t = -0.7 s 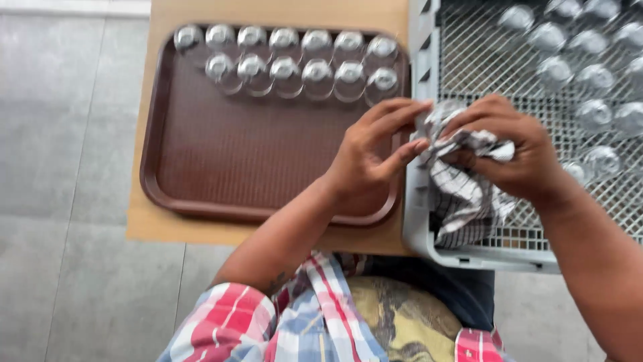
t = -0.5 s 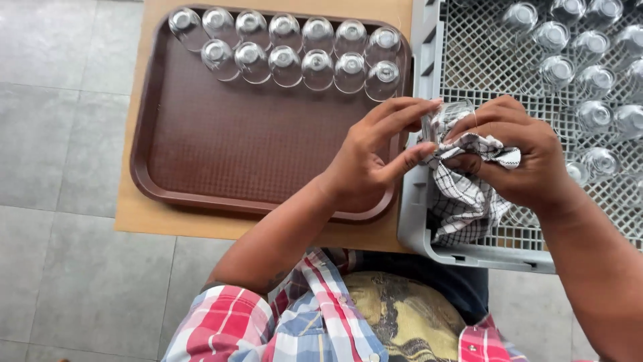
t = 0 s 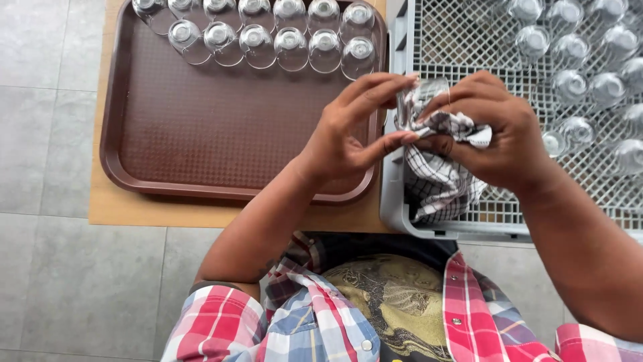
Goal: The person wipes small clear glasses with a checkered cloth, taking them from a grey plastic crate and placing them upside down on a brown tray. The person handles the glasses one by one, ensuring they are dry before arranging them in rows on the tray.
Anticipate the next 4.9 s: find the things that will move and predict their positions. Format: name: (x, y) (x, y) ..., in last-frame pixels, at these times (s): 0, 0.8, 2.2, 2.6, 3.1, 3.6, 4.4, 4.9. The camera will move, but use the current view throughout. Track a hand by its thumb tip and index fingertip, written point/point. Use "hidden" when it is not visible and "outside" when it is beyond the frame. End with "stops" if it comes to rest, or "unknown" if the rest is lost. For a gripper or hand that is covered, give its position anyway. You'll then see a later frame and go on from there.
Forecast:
small clear glass: (423, 105) (416, 103) (332, 53) (335, 35) (351, 45) (343, 71) (391, 96) (410, 126)
black and white checkered cloth: (444, 169) (443, 150) (459, 150) (459, 150) (459, 150) (459, 150) (496, 74) (441, 124)
left hand: (410, 138)/(408, 80) (402, 122)/(403, 80) (337, 85)/(300, 48) (339, 72)/(301, 28) (345, 86)/(317, 42) (345, 102)/(312, 62) (379, 123)/(371, 73) (390, 141)/(401, 96)
right hand: (418, 146)/(424, 127) (421, 115)/(429, 97) (405, 220)/(415, 223) (384, 221)/(391, 222) (396, 254)/(399, 251) (530, 230)/(519, 219) (503, 90)/(585, 38) (456, 140)/(459, 79)

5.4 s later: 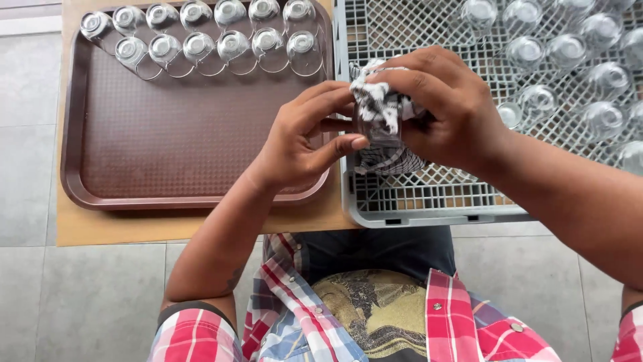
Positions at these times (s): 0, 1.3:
small clear glass: (379, 119) (378, 101)
black and white checkered cloth: (387, 113) (395, 155)
left hand: (362, 144)/(365, 93) (360, 127)/(360, 83)
right hand: (388, 105)/(379, 81) (374, 88)/(388, 86)

